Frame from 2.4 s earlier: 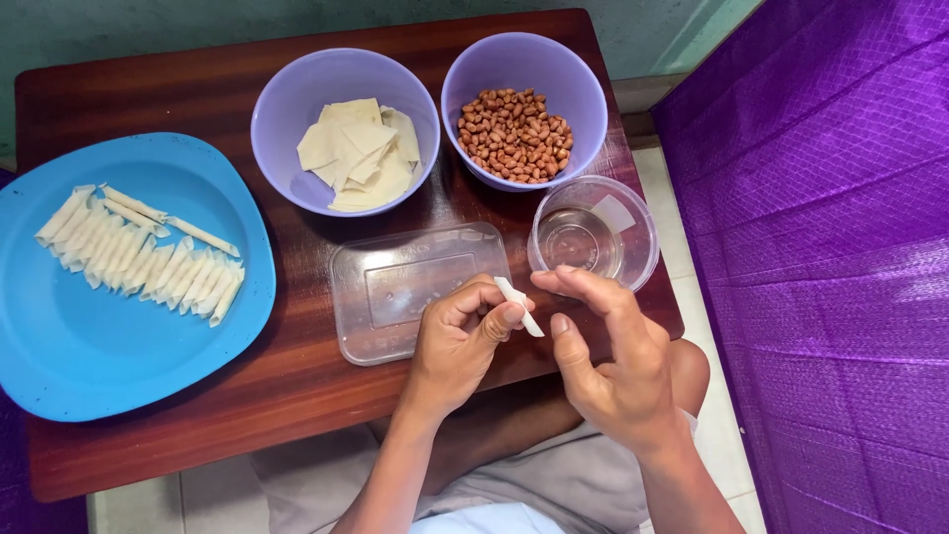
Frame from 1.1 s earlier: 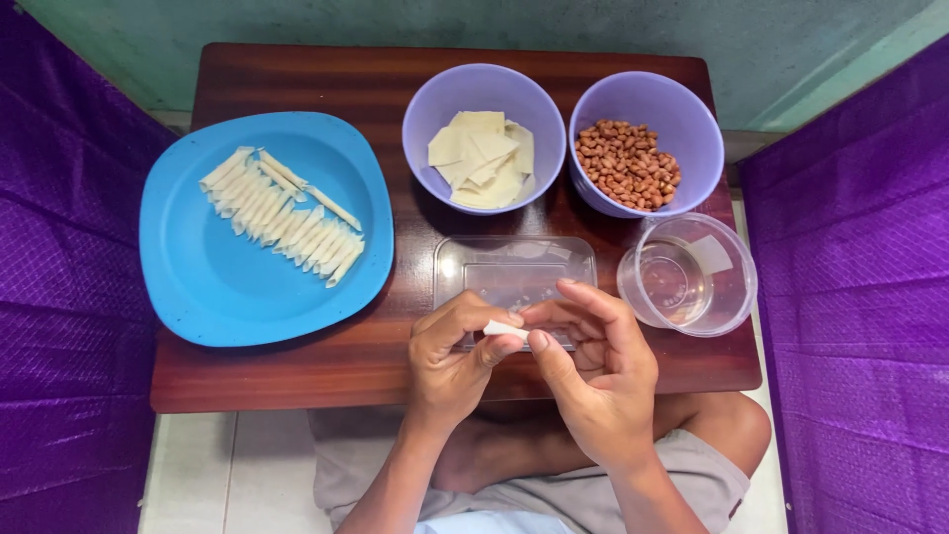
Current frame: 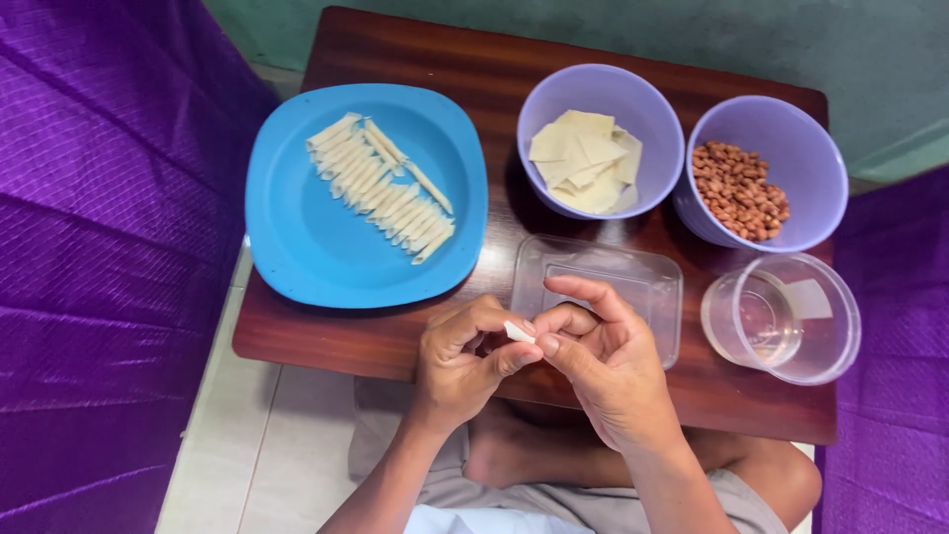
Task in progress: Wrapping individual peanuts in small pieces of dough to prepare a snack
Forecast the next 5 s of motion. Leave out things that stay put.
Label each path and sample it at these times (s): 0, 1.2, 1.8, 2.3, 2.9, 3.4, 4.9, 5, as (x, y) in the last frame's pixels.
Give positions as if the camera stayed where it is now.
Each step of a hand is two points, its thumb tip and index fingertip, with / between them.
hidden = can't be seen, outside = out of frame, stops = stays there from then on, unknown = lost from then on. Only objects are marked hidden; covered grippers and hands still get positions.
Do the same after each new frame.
small rolled dough stick: (519, 332) (409, 173) (430, 192) stops
left hand: (542, 357)/(528, 345) (352, 247)/(337, 226) (469, 246)/(458, 214) (553, 158)/(571, 162) (549, 160)/(575, 148) (550, 158)/(583, 126) (571, 200)/(607, 121) (578, 198)/(613, 124)
right hand: (545, 344)/(549, 282) (428, 179)/(414, 142) (605, 197)/(593, 204) (658, 217)/(666, 172) (652, 219)/(660, 174) (655, 217)/(663, 172) (651, 178)/(685, 102) (626, 195)/(679, 117)

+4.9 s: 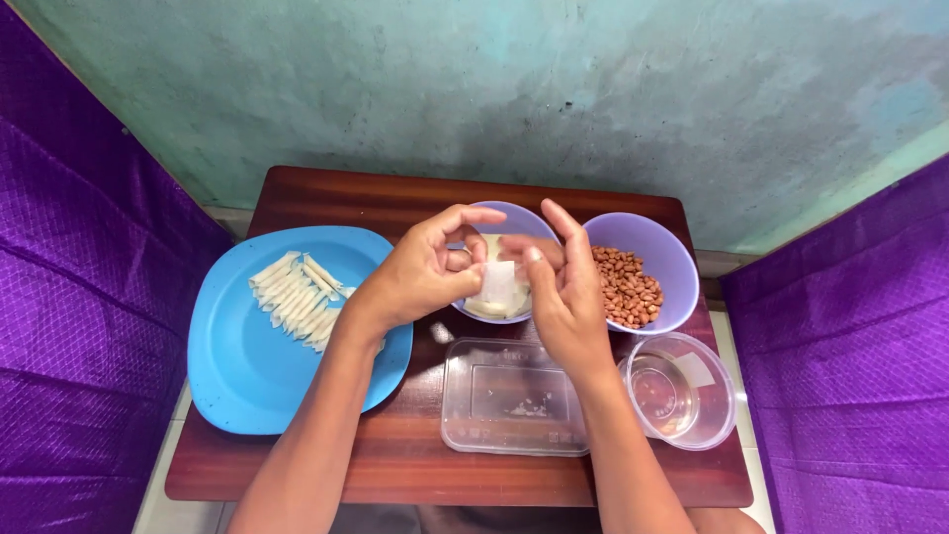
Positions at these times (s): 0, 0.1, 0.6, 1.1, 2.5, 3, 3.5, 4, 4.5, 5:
dough wrapper for a peanut roll: (500, 282) (501, 282) (513, 273) (512, 268) (529, 370) stops
left hand: (478, 281)/(499, 217) (483, 278)/(503, 219) (511, 280)/(517, 243) (508, 260)/(516, 236) (539, 244)/(538, 245) (581, 349)/(585, 346) (521, 408)/(526, 390) (572, 293)/(573, 272) (566, 296)/(576, 283) (565, 290)/(578, 284)
right hand: (536, 258)/(550, 200) (521, 273)/(552, 210) (535, 271)/(568, 214) (532, 272)/(571, 213) (555, 382)/(573, 346) (757, 486)/(770, 500) (715, 477)/(758, 494) (607, 293)/(601, 264) (601, 259)/(594, 250) (609, 270)/(603, 263)

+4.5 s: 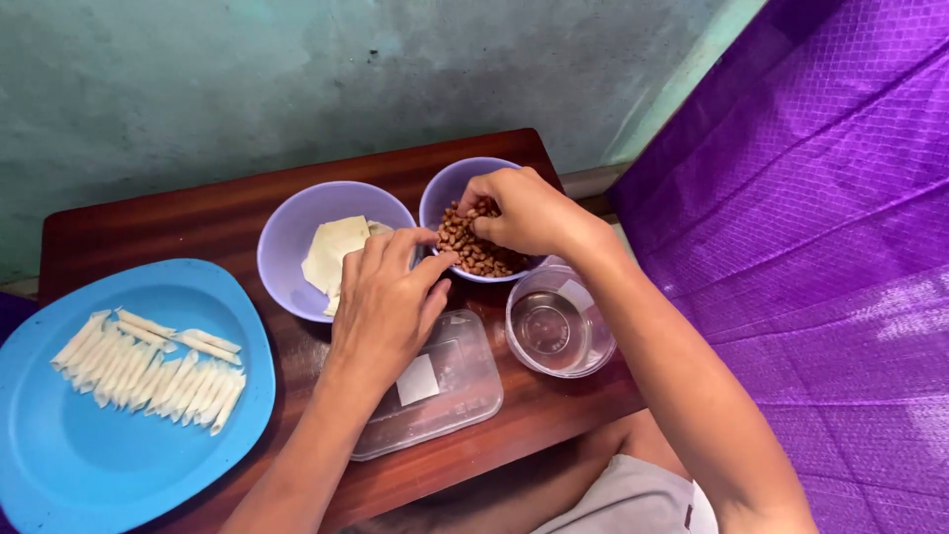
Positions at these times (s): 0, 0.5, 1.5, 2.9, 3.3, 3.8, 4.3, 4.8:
right hand: (476, 227)/(468, 218) (489, 234)/(483, 228) (496, 220)/(491, 218) (486, 245)/(476, 240) (492, 218)/(488, 221) (497, 210)/(481, 202) (516, 215)/(503, 211) (494, 217)/(489, 218)

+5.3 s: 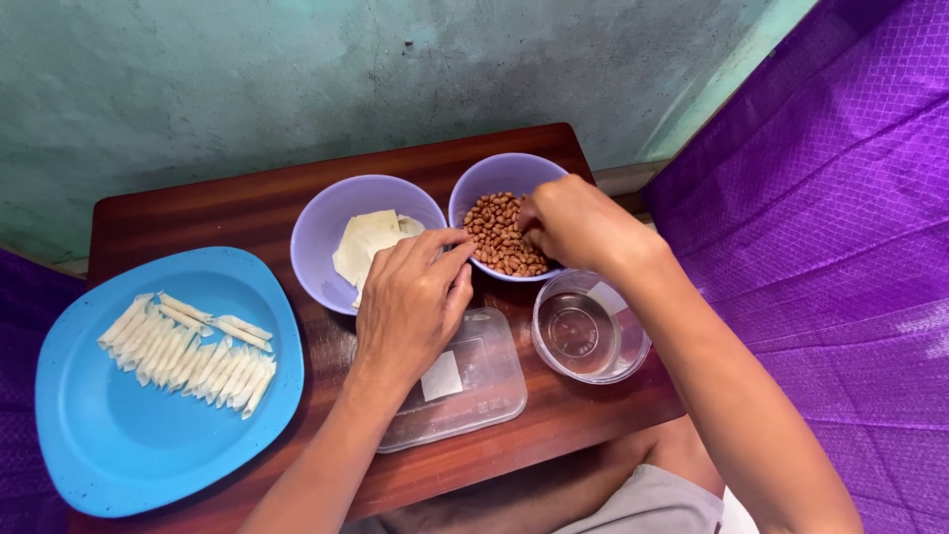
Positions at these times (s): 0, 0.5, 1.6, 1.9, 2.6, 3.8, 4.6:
single reddish peanut: hidden (521, 226) (478, 402) (472, 384) hidden hidden hidden
left hand: (466, 265)/(473, 251) (466, 267)/(473, 250) (443, 380)/(456, 355) (453, 393)/(447, 375) (443, 393)/(445, 388) (452, 387)/(446, 386) (449, 386)/(443, 374)
right hand: (530, 239)/(529, 233) (521, 229)/(525, 225) (502, 422)/(473, 405) (478, 379)/(467, 381) (463, 377)/(459, 378) (458, 379)/(464, 381) (459, 380)/(454, 377)

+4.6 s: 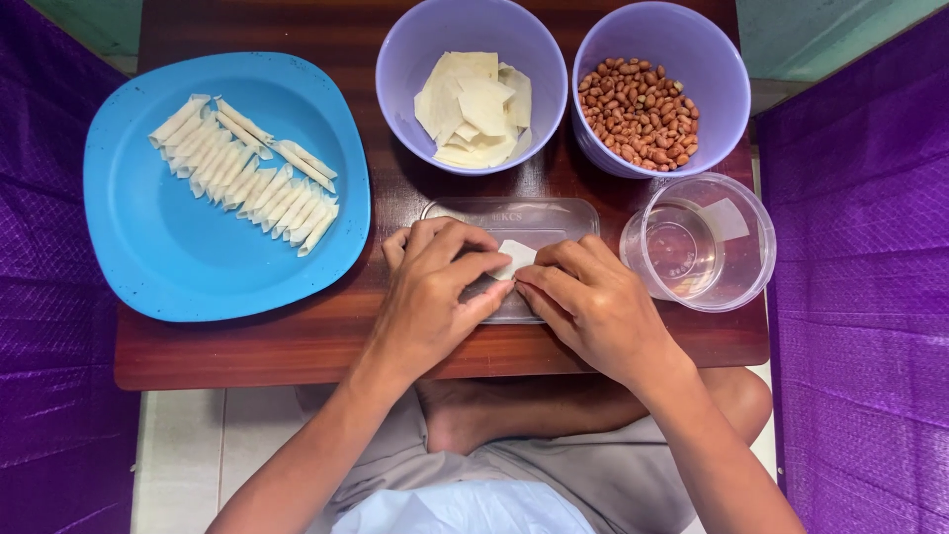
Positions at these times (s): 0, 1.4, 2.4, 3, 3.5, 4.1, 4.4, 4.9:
dough wrapper for a peanut roll: (513, 258) (513, 252) (515, 250) (513, 249) (506, 255) (540, 300) (581, 308) (633, 298)
left hand: (514, 283)/(509, 269) (510, 279)/(505, 272) (509, 275)/(504, 264) (506, 271)/(503, 262) (488, 277)/(495, 269) (549, 318)/(561, 296) (579, 320)/(594, 301) (634, 294)/(642, 309)
right hand: (527, 279)/(523, 274) (523, 274)/(525, 272) (523, 271)/(521, 264) (518, 266)/(515, 259) (521, 258)/(518, 259) (560, 329)/(559, 306) (611, 336)/(615, 313) (749, 271)/(701, 287)

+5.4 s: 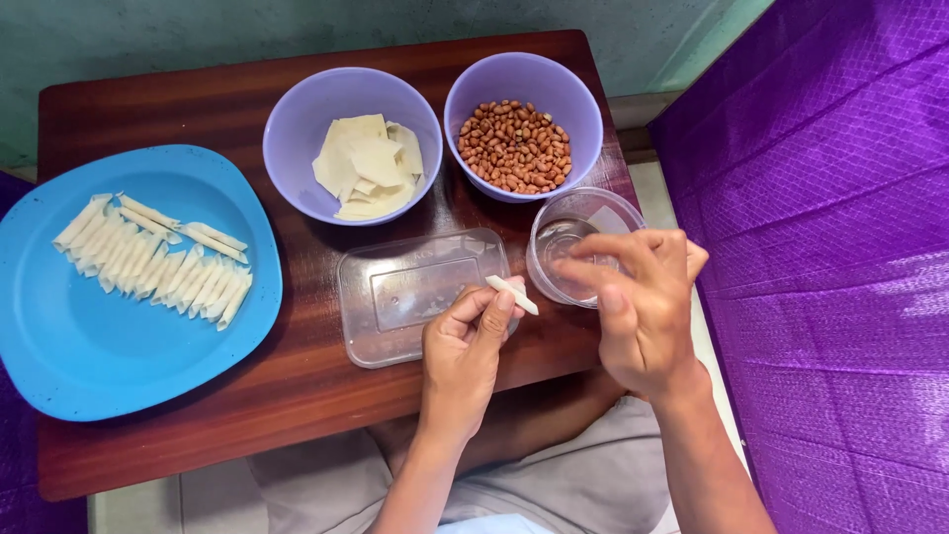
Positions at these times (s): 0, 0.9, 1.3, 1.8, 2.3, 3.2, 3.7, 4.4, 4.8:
dough wrapper for a peanut roll: (513, 295) (437, 311) (145, 339) (108, 239) (89, 223) (124, 232) hidden hidden hidden
left hand: (511, 290)/(528, 313) (438, 320)/(446, 314) (155, 329)/(157, 343) (119, 265)/(122, 270) (85, 224)/(122, 239) (14, 218)/(77, 232) (115, 200)/(108, 200) (261, 123)/(270, 98) (295, 155)/(276, 97)
right hand: (608, 290)/(552, 276) (481, 320)/(468, 282) (213, 316)/(179, 303) (152, 276)/(133, 264) (109, 239)/(97, 185) (137, 218)/(83, 179) (281, 95)/(289, 111) (354, 156)/(327, 108) (336, 136)/(331, 62)

